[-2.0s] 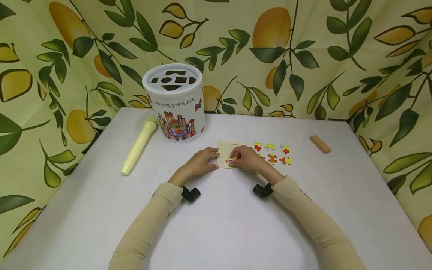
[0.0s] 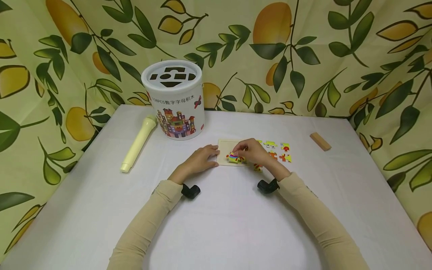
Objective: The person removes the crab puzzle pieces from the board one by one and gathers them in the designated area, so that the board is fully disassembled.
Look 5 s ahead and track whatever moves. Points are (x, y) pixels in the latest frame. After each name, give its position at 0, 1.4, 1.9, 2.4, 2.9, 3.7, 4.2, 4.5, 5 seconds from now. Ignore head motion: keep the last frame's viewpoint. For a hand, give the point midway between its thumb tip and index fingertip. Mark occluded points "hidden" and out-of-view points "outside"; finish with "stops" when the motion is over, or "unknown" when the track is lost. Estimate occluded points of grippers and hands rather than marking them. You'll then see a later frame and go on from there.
crab puzzle edge piece with purple stripe: (234, 158) (272, 168) hidden hidden hidden (273, 169) stops
red and yellow crab puzzle corner piece: (243, 160) (243, 160) (243, 160) (242, 159) (242, 158) (243, 157) (279, 158) (290, 165) (289, 170)
right hand: (237, 154) (276, 162) (246, 157) (245, 160) (245, 159) (247, 154) (284, 154) (296, 161) (295, 166)

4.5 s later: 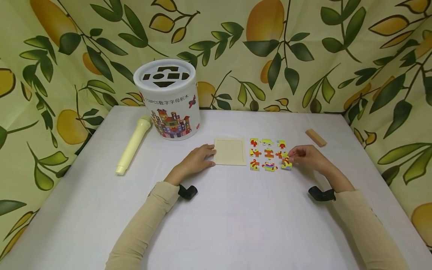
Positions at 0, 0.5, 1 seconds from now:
right hand: (292, 158) (292, 163) (280, 152)

